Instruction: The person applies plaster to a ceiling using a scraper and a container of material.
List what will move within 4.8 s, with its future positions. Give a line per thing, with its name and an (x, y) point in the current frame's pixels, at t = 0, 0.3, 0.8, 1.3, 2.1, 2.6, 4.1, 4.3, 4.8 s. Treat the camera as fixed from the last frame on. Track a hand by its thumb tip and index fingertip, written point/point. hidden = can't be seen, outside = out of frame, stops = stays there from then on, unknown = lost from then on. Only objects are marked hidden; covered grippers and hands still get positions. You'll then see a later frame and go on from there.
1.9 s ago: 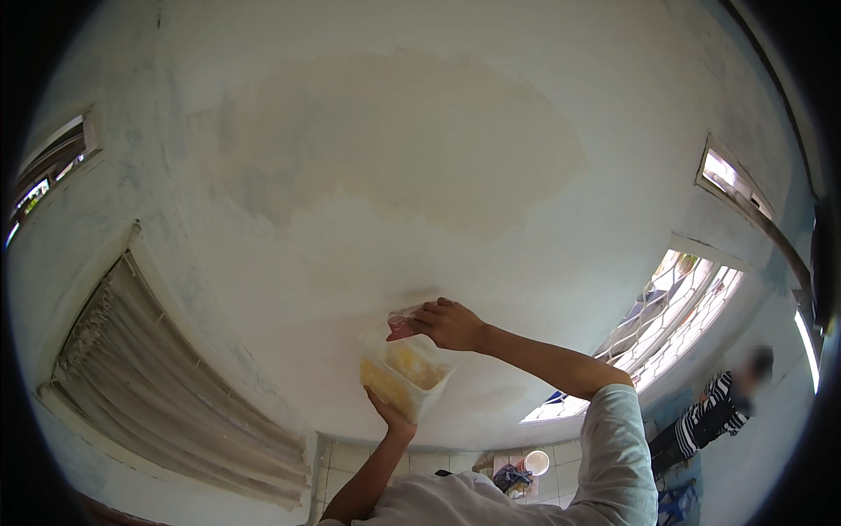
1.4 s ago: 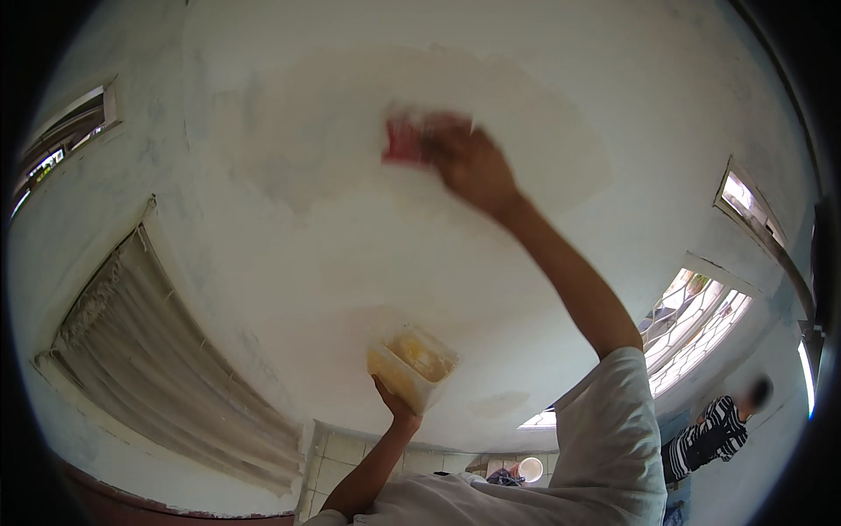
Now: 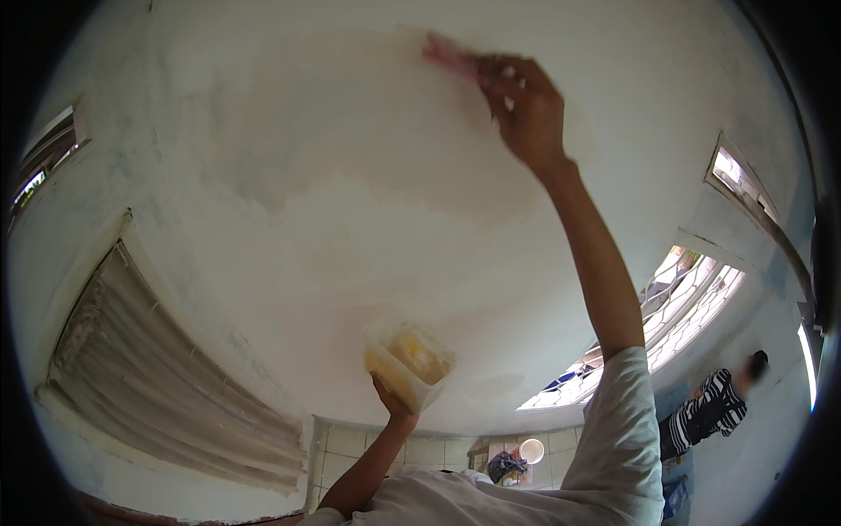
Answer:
red plastic scraper: (449, 57) (391, 205) (492, 77) (437, 317) (422, 397) (417, 403) (421, 386) (431, 372) (409, 385)
rectangular plastic plaster tub: (409, 364) (402, 358) (413, 360) (420, 371) (375, 418) (383, 416) (382, 397) stops
left hand: (372, 374)/(390, 357) (366, 368)/(385, 349) (377, 369)/(398, 353) (384, 378)/(406, 365) (349, 423)/(358, 411) (350, 419)/(362, 410) (350, 396)/(372, 396) (347, 396)/(369, 394) (345, 395)/(363, 396)
right hand: (489, 86)/(482, 75) (414, 219)/(394, 203) (524, 117)/(513, 90) (462, 329)/(444, 316) (441, 398)/(440, 389) (434, 414)/(426, 396) (440, 404)/(437, 386) (449, 388)/(450, 377) (424, 396)/(416, 381)

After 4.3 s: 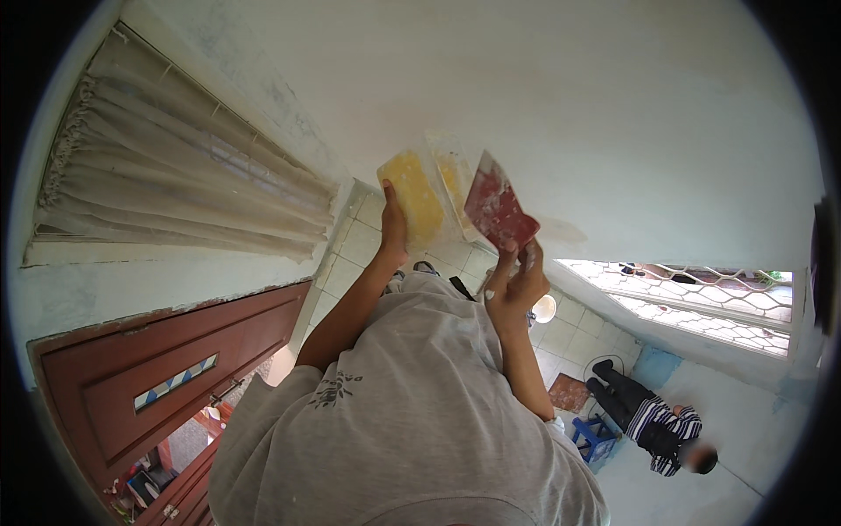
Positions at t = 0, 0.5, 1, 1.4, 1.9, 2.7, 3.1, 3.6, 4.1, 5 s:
red plastic scraper: (498, 206) (463, 206) (459, 207) (502, 183) (451, 203) (437, 200) (452, 174) (500, 148) (426, 219) (435, 217)
rectangular plastic plaster tub: (427, 193) (423, 192) (419, 190) (422, 197) (429, 244) (432, 257) (437, 255) (424, 224) (425, 179) (426, 189)
left hand: (384, 182)/(416, 183) (381, 181)/(408, 184) (377, 179)/(407, 184) (372, 177)/(419, 180) (404, 185)/(442, 208) (427, 215)/(439, 223) (432, 197)/(451, 206) (403, 186)/(439, 196) (393, 174)/(446, 192) (379, 169)/(426, 182)
right hand: (510, 242)/(519, 226) (475, 228)/(475, 204) (474, 236)/(472, 212) (525, 203)/(529, 193) (470, 200)/(462, 179) (451, 188)/(454, 175) (469, 163)/(471, 154) (528, 162)/(531, 149) (451, 213)/(459, 196) (461, 208)/(463, 192)

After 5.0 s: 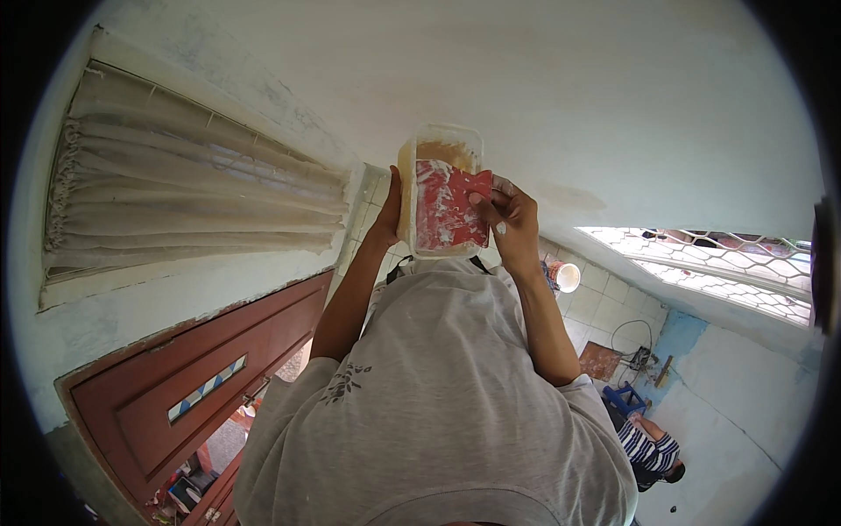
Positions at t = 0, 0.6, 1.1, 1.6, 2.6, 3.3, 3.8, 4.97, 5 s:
red plastic scraper: (449, 206) (452, 209) (454, 214) (482, 193) hidden (726, 122) hidden (441, 206) (445, 219)
rectangular plastic plaster tub: (439, 178) (440, 179) (441, 182) (433, 188) (501, 167) (502, 167) (513, 171) (453, 200) (456, 199)
left hand: (389, 164)/(438, 171) (392, 167)/(437, 174) (392, 171)/(433, 177) (385, 172)/(431, 171) (455, 152)/(495, 148) (458, 156)/(499, 154) (472, 159)/(511, 160) (391, 187)/(442, 173) (391, 189)/(441, 175)
right hand: (474, 194)/(474, 178) (477, 198)/(474, 184) (478, 203)/(476, 188) (509, 188)/(499, 177) unknown

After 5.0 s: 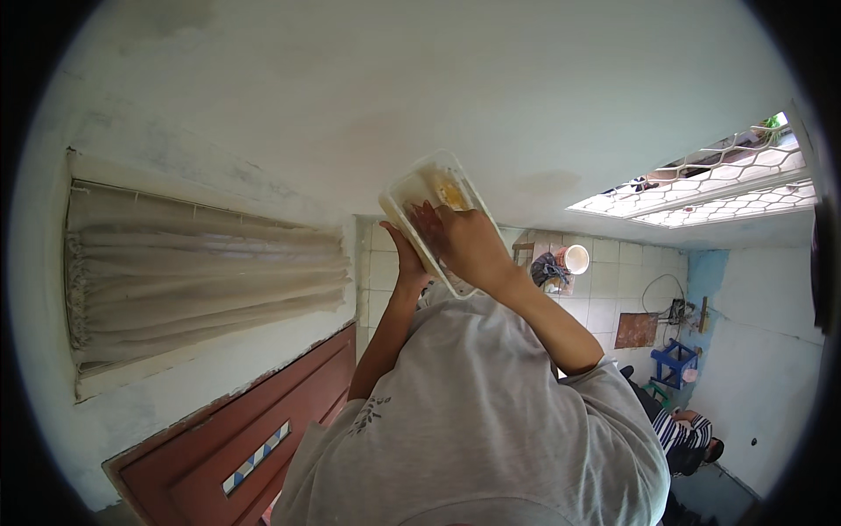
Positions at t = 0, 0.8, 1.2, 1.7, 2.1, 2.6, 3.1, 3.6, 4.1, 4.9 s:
red plastic scraper: (431, 230) (545, 163) outside outside hidden (610, 56) hidden outside (595, 49) (463, 192)
rectangular plastic plaster tub: (436, 214) (471, 179) (474, 159) (479, 155) (476, 162) (475, 164) (470, 164) (458, 167) (469, 170) (451, 200)
left hand: (377, 222)/(417, 199) (431, 173)/(474, 161) (434, 160)/(472, 146) (440, 168)/(480, 157) (438, 168)/(478, 156) (435, 172)/(474, 159) (430, 175)/(469, 160) (421, 177)/(457, 158) (427, 176)/(465, 160) (404, 201)/(441, 181)
right hand: (437, 228)/(437, 217) (565, 173)/(546, 162) (724, 35)/(718, 14) outside unknown

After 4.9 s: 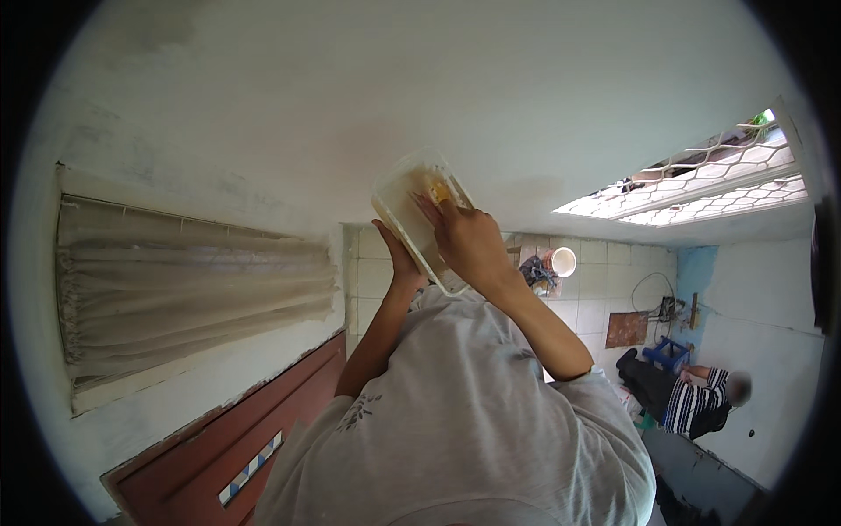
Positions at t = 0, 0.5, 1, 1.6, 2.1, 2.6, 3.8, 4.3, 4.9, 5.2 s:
red plastic scraper: (428, 210) (477, 207) (565, 122) hidden (658, 88) (665, 7) (634, 65) (606, 67) (476, 266) (449, 284)
rectangular plastic plaster tub: (420, 217) (420, 207) (450, 178) (439, 232) (449, 208) hidden (456, 185) (460, 197) (439, 247) (434, 261)
left hand: (372, 221)/(410, 197) (399, 202)/(440, 190) (404, 178)/(445, 163) (392, 241)/(437, 220) (403, 214)/(444, 196) unknown
right hand: (443, 228)/(440, 212) (502, 201)/(500, 188) (597, 152)/(596, 122) unknown

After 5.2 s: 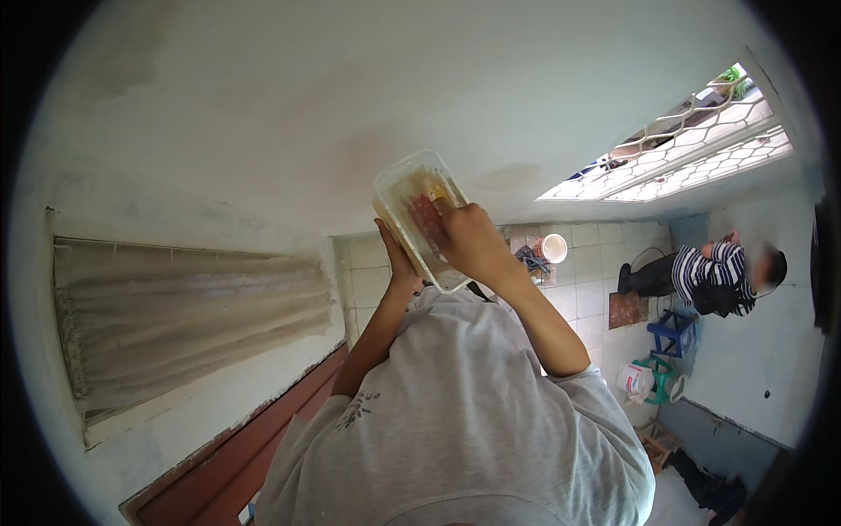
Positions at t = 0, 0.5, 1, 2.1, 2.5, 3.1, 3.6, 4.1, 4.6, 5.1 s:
red plastic scraper: (428, 222) (464, 208) (476, 145) outside (505, 96) (491, 58) outside (469, 96) outside (543, 59)
rectangular plastic plaster tub: (420, 214) (417, 214) (436, 182) (428, 174) (429, 176) (420, 179) (426, 179) (419, 185) (417, 186) (397, 193)
left hand: (375, 220)/(409, 197) (416, 209)/(439, 197) (411, 181)/(433, 171) (407, 180)/(429, 174) (407, 182)/(429, 174) (397, 186)/(418, 172) (403, 183)/(425, 172) (395, 190)/(414, 178) (396, 190)/(416, 178) (376, 200)/(396, 187)
right hand: (435, 225)/(436, 209) (490, 205)/(477, 198) (496, 150)/(489, 135) (613, 1)/outside (520, 127)/(502, 101) (502, 86)/(488, 66) (525, 10)/outside (488, 124)/(473, 107) (513, 10)/(514, 16) (547, 89)/(561, 76)

